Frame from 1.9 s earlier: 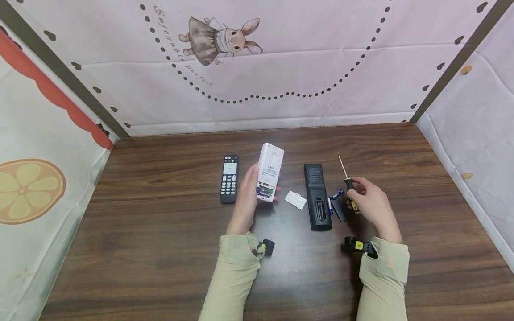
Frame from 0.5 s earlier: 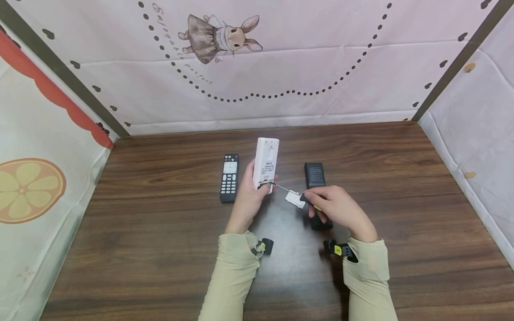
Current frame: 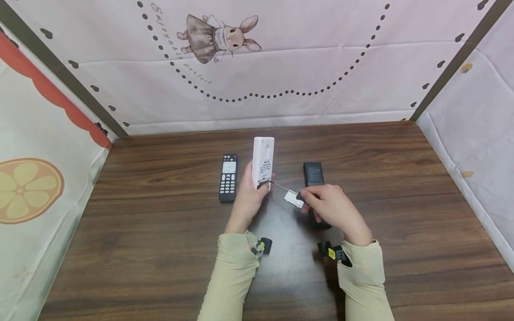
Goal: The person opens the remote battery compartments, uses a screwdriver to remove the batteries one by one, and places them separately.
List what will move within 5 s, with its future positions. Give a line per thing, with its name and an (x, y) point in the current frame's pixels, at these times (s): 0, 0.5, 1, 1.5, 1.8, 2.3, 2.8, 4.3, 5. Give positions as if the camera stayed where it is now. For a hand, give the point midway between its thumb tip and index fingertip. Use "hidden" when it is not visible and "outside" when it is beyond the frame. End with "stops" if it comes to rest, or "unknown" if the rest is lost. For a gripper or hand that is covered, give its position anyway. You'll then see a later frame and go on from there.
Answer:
white remote control: (263, 164) (265, 165) (267, 166) (263, 165) (247, 163) (243, 163) stops
black and yellow screwdriver: (298, 195) (296, 198) (295, 199) (295, 199) (287, 197) (288, 196) (288, 194) (279, 198) (269, 204)
left hand: (255, 171) (256, 171) (257, 172) (255, 172) (244, 168) (240, 165) (238, 165) (229, 160) (229, 161)
right hand: (290, 198) (288, 200) (286, 200) (288, 200) (280, 200) (280, 197) (279, 197) (266, 196) (256, 202)

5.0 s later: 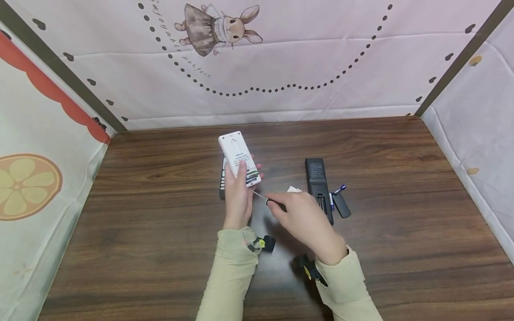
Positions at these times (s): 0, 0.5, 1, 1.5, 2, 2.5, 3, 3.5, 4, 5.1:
white remote control: (239, 160) (234, 160) (232, 159) (229, 158) (233, 160) (232, 162) (233, 163) (229, 163) (241, 162) (264, 165)
black and yellow screwdriver: (270, 202) (266, 202) (264, 205) (263, 203) (262, 203) (262, 203) (262, 202) (262, 200) (284, 183) (307, 176)
green and black battery: (252, 177) (245, 174) (245, 173) (243, 172) (252, 171) (249, 172) (249, 172) (244, 174) (254, 176) (292, 185)
left hand: (229, 158) (219, 158) (213, 158) (211, 157) (221, 160) (219, 161) (218, 162) (214, 161) (232, 161) (257, 167)
right hand: (256, 199) (252, 200) (250, 202) (251, 201) (252, 202) (253, 203) (252, 202) (251, 199) (272, 182) (295, 173)

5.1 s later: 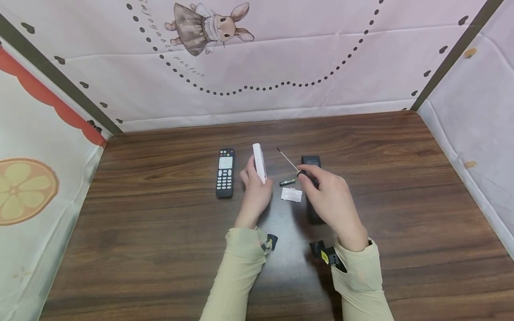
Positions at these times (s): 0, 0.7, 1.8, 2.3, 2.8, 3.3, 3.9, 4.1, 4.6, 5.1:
white remote control: (259, 164) (278, 167) (260, 173) (260, 179) (263, 186) (264, 195) stops
black and yellow screwdriver: (301, 173) (306, 173) (308, 171) (325, 172) (346, 172) (349, 178) (347, 186) stops
left hand: (252, 166) (267, 167) (249, 169) (246, 175) (248, 181) stops
right hand: (289, 171) (293, 169) (297, 169) (312, 169) (334, 168) (339, 174) (336, 181) (335, 181) (333, 182) (334, 178)

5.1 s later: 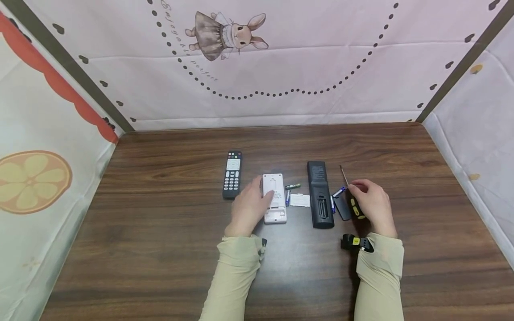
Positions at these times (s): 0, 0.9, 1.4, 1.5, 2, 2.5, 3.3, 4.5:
black remote with white buttons: (232, 175) (233, 174) (239, 179) (239, 178) (243, 174) (261, 166) (267, 170) (265, 175)
left hand: (255, 183) (231, 182) (229, 189) (229, 190) (232, 181) (251, 170) (261, 172) (257, 177)
right hand: (340, 183) (327, 174) (319, 175) (313, 176) (283, 180) (264, 182) (262, 182) (257, 188)

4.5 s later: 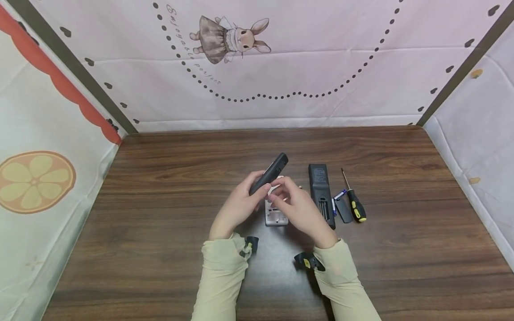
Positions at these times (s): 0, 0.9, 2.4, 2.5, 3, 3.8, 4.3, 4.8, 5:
black remote with white buttons: (267, 177) (269, 178) (258, 170) (258, 170) (258, 170) (260, 169) (257, 171) stops
small dark gray battery cover: hidden (266, 196) (259, 201) (259, 201) (259, 203) (259, 208) stops
left hand: (260, 179) (259, 177) (248, 173) (249, 173) (248, 173) (250, 172) (248, 173) (244, 173) (243, 172)
right hand: (260, 190) (262, 190) (248, 197) (248, 197) (246, 200) (251, 193) (305, 186) (340, 197) (340, 197)

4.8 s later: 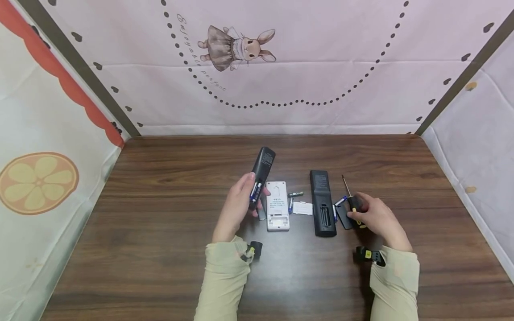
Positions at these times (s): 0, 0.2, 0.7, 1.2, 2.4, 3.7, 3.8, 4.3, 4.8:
black and yellow screwdriver: (353, 201) (353, 201) (337, 190) (303, 198) (296, 197) (305, 200) (305, 200) (303, 193) (291, 204)
left hand: (248, 177) (247, 176) (248, 177) (249, 174) (255, 181) (261, 186) (262, 186) (257, 178) (251, 173)
right hand: (341, 202) (342, 203) (331, 194) (294, 198) (286, 198) (295, 202) (296, 202) (295, 196) (281, 205)

